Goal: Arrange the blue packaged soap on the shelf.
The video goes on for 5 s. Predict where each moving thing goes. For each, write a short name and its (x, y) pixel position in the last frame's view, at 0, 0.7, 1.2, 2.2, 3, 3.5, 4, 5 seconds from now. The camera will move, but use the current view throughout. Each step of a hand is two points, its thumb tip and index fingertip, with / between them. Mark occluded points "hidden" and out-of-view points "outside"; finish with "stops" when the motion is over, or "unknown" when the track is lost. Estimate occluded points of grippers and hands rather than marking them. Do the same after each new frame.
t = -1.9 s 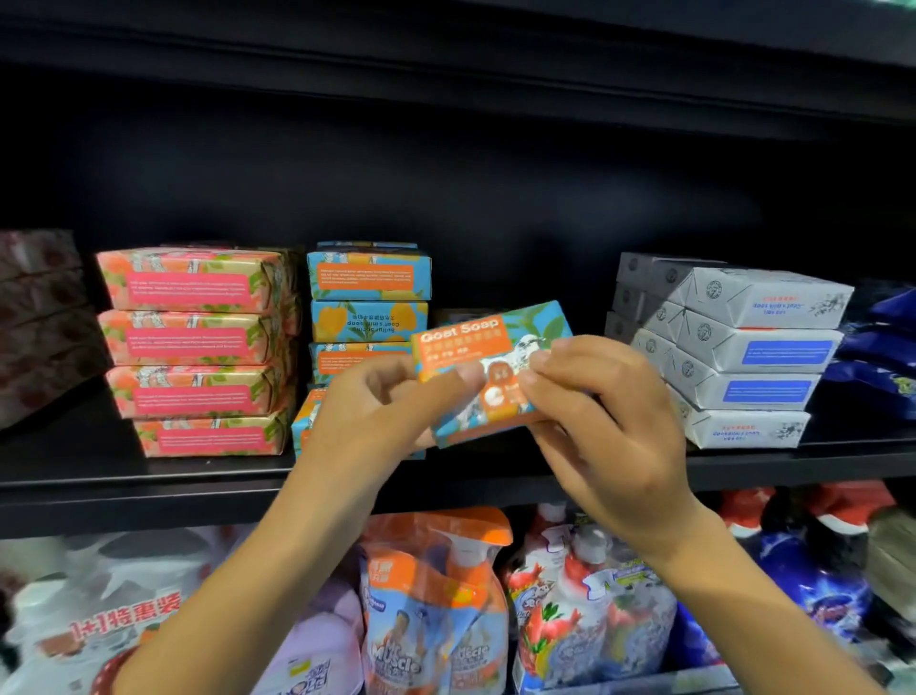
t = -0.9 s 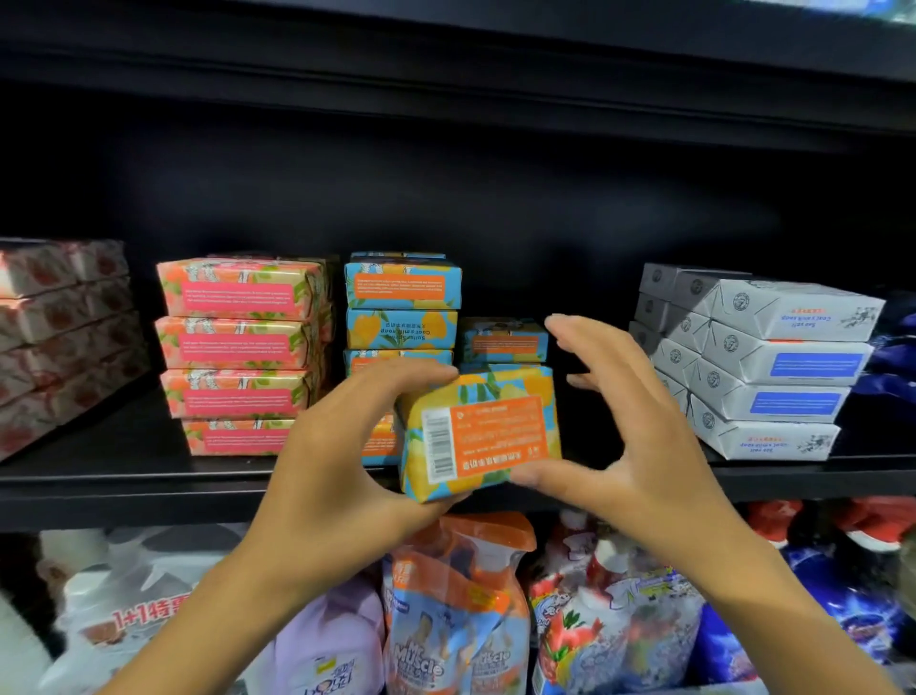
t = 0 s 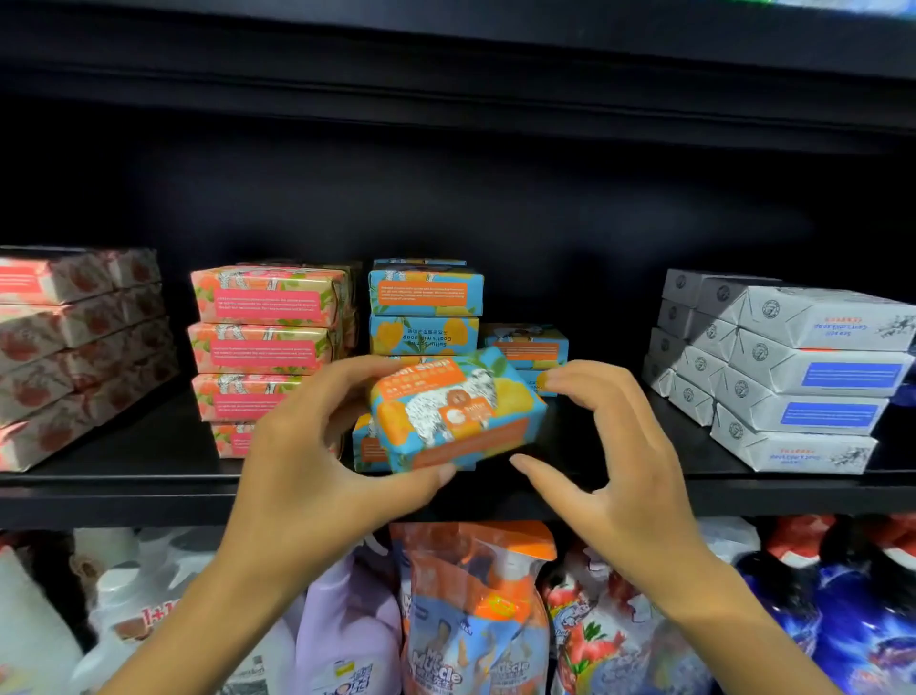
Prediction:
blue and orange packaged soap: (458, 408) (427, 397) (416, 405) stops
blue and orange packaged soap: (524, 345) (524, 345) (526, 349) (592, 396) (564, 434) (540, 429) (534, 365) (424, 354)
left hand: (452, 476)/(418, 365) (400, 415)/(395, 388) (544, 468)/(528, 471) (517, 412)/(533, 411) (542, 482)/(521, 381) (527, 466)/(519, 366) (440, 460)/(422, 399) (433, 491)/(416, 491)
right hand: (515, 447)/(537, 388) (516, 514)/(518, 469) (544, 380)/(550, 340) (621, 417)/(624, 380) (594, 435)/(596, 401) (555, 487)/(586, 337) (528, 406)/(567, 342) (441, 369)/(453, 327)

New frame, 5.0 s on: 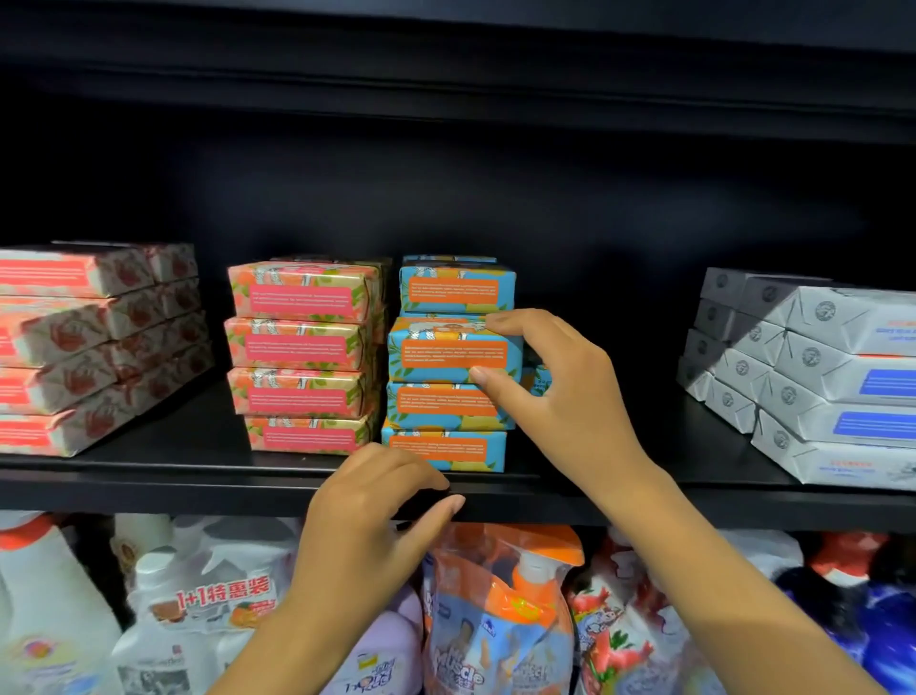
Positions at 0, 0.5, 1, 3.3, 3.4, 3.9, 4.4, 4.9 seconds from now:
blue and orange packaged soap: (537, 378) (551, 376) (574, 397) (667, 502) (660, 475) (576, 424) (567, 416) (548, 423)
left hand: (460, 491)/(443, 489) (548, 505)/(536, 487) (568, 501)/(550, 490) unknown
right hand: (471, 367)/(483, 325) (548, 401)/(556, 351) (578, 423)/(571, 377) (627, 555)/(603, 436) (629, 532)/(615, 411) (549, 441)/(556, 381) (562, 422)/(559, 383) (463, 382)/(465, 315)

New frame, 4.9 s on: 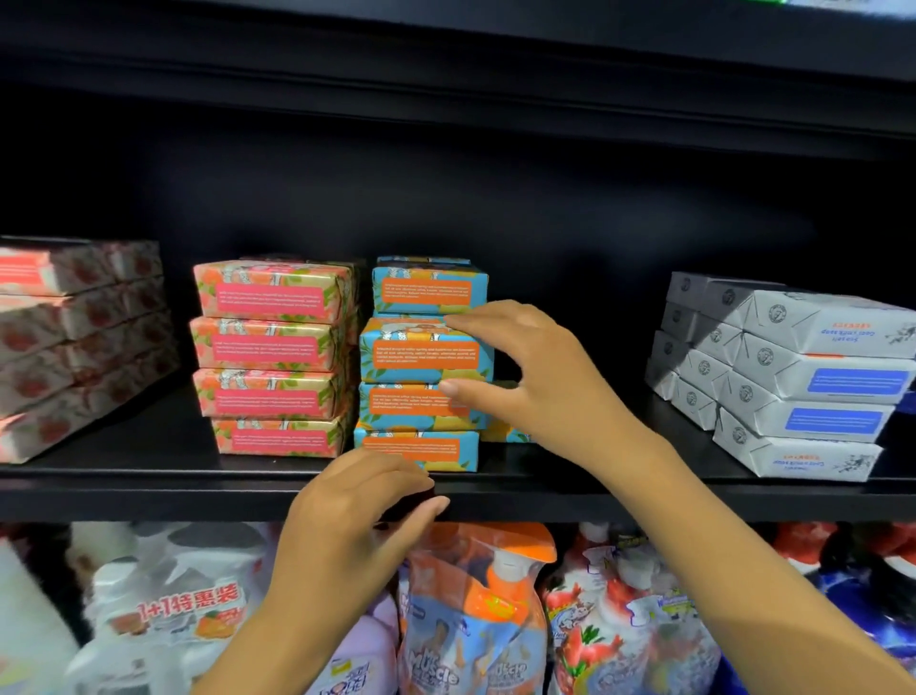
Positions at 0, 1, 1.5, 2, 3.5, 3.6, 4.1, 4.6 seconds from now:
blue and orange packaged soap: (417, 406) (417, 406) (434, 398) (425, 428) (570, 350) (563, 346) (548, 340) (544, 340)
blue and orange packaged soap: (425, 351) (497, 350) (595, 412) (556, 376) (540, 386) stops
left hand: (444, 495)/(429, 488) (419, 431)/(388, 395) (462, 414)/(411, 393) (451, 460)/(405, 381) (589, 368)/(564, 328) (573, 360)/(564, 325) (546, 361)/(539, 319) (425, 429)/(395, 407)
right hand: (437, 382)/(440, 316) (471, 375)/(492, 304) (569, 454)/(595, 377) (538, 397)/(552, 340) (581, 499)/(578, 458) (583, 499)/(577, 456) (580, 499)/(580, 458) (542, 451)/(545, 404)

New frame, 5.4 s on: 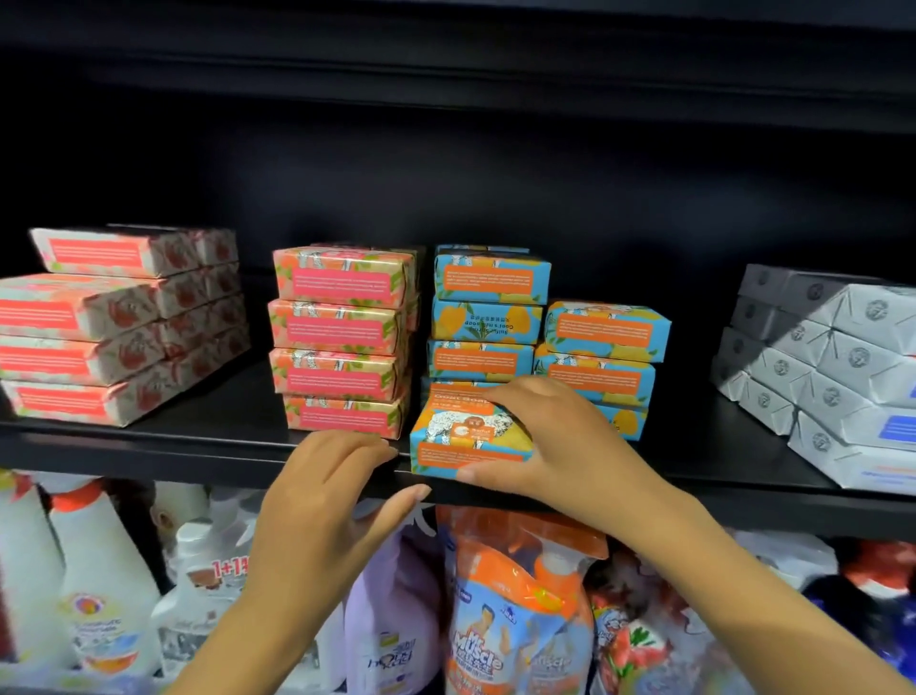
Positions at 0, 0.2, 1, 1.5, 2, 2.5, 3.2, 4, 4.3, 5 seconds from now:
blue and orange packaged soap: (472, 433) (559, 434) (713, 429) (718, 304) (612, 290) (599, 280) stops
blue and orange packaged soap: (491, 278) (491, 278) (497, 279) (505, 278) (542, 421) (584, 450) (602, 447) (598, 423) (592, 419) (589, 425)
left hand: (427, 483)/(393, 453) (453, 427)/(419, 395) (536, 285)/(514, 238) (548, 289)/(489, 254) (600, 471)/(535, 372) (646, 508)/(594, 383) (599, 477)/(588, 438) (588, 436)/(585, 404) (597, 422)/(591, 388) (503, 470)/(476, 464)
right hand: (451, 468)/(468, 388) (531, 471)/(547, 380) (659, 471)/(702, 391) (688, 333)/(707, 264) (592, 289)/(602, 247) (630, 305)/(650, 255) (669, 513)/(676, 459) (670, 514)/(677, 462) (669, 510)/(673, 460) (464, 328)/(475, 291)

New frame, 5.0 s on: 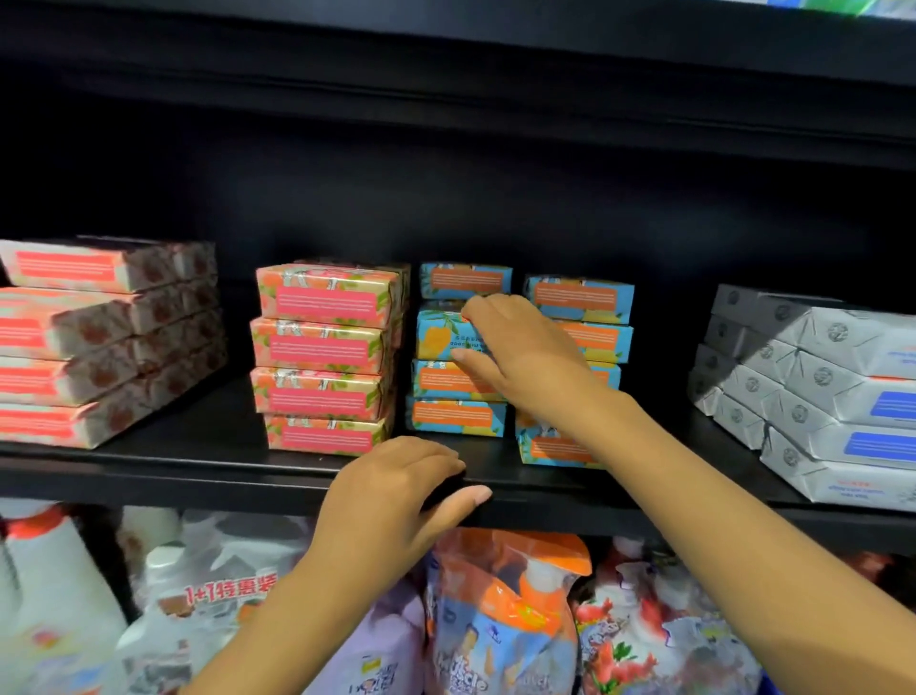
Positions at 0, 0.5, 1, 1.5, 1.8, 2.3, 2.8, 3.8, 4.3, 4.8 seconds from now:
blue and orange packaged soap: (461, 334) (459, 337) (621, 362) (704, 431) (693, 422) (607, 391) (570, 391) (579, 408) stops
blue and orange packaged soap: (455, 380) (455, 380) (483, 373) (472, 369) (472, 367) (505, 352) (480, 364) (604, 361) (601, 356) (590, 356)
left hand: (488, 489)/(460, 482) (485, 490)/(460, 485) (521, 386)/(501, 333) (526, 395)/(494, 342) (533, 398)/(489, 340) (572, 371)/(543, 332) (547, 388)/(494, 320) (636, 386)/(613, 349) (597, 366)/(603, 341) (442, 471)/(427, 473)
right hand: (448, 345)/(458, 308) (425, 358)/(450, 298) (576, 403)/(606, 324) (662, 471)/(678, 387) (654, 462)/(668, 380) (577, 430)/(581, 346) (541, 418)/(548, 363) (637, 519)/(637, 465) (638, 520)/(640, 462) (549, 421)/(546, 395)

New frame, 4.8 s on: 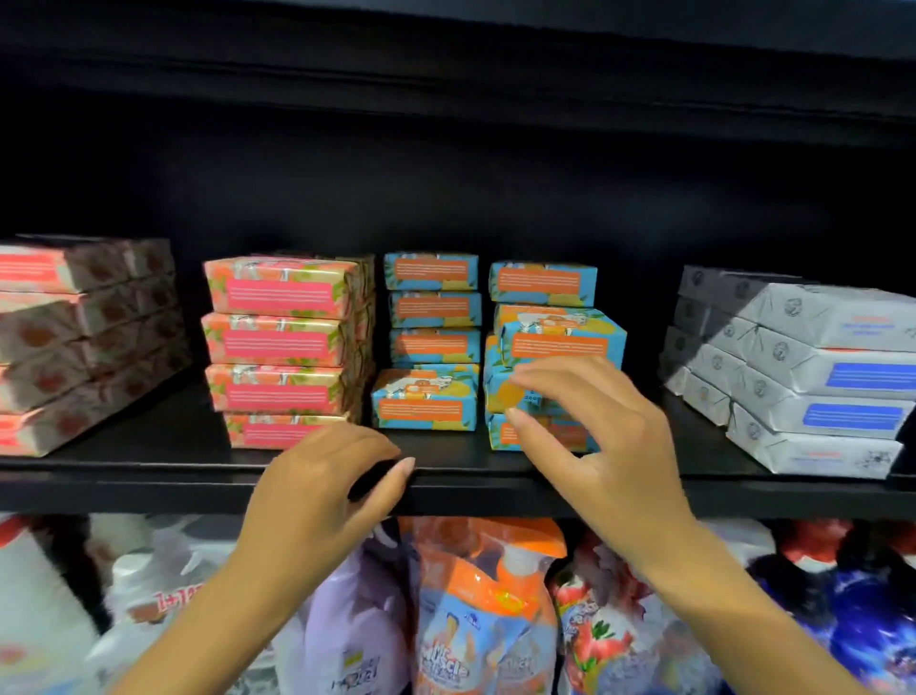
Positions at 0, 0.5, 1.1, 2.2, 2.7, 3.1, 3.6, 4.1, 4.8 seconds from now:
blue and orange packaged soap: (425, 400) (394, 403) (395, 410) (676, 353) (654, 338) (644, 284) (562, 296) stops
blue and orange packaged soap: (431, 271) (431, 271) (431, 271) (431, 271) (448, 276) (465, 234) (449, 249) (470, 343) (575, 464)
left hand: (410, 461)/(398, 464) (376, 488)/(371, 479) (376, 491)/(369, 476) (473, 303)/(451, 231) (456, 302)/(440, 256) (471, 247)/(440, 248) (456, 262)/(414, 237) (496, 357)/(449, 313) (592, 478)/(564, 432)
right hand: (512, 405)/(510, 379) (407, 408)/(406, 391) (378, 436)/(423, 409) (634, 395)/(661, 316) (616, 383)/(642, 302) (612, 327)/(635, 237) (540, 308)/(534, 270) (613, 312)/(638, 253) (618, 509)/(614, 429)

